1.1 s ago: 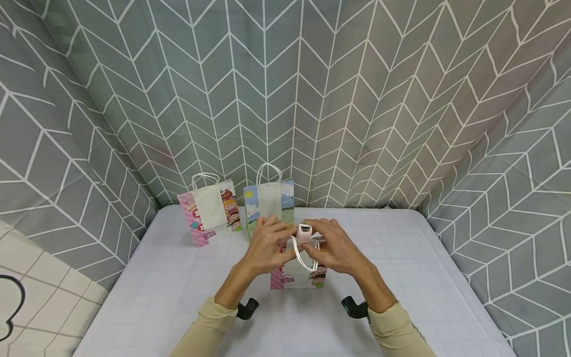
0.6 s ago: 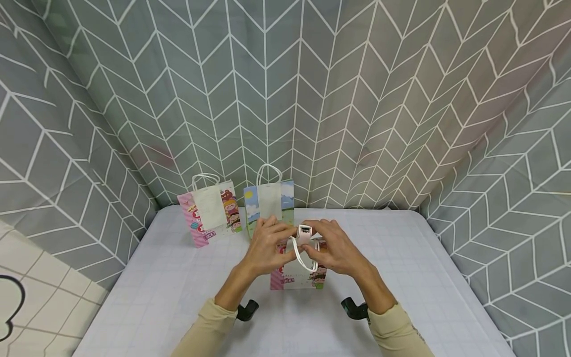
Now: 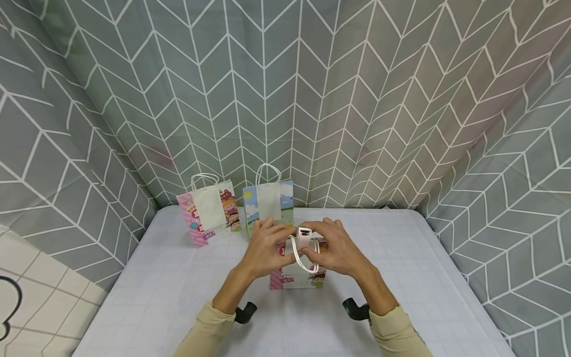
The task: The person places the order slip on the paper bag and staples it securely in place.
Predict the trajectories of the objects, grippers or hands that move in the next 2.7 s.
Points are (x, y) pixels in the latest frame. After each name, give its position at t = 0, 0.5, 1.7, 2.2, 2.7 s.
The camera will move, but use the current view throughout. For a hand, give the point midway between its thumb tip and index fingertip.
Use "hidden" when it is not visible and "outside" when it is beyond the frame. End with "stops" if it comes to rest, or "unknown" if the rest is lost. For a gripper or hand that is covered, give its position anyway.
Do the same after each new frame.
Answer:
small pink and white stapler: (304, 237) (305, 236) (320, 222) (341, 219) (356, 228)
left hand: (299, 244) (299, 243) (284, 234) (279, 245) (278, 249)
right hand: (298, 243) (299, 242) (319, 224) (339, 221) (355, 227)

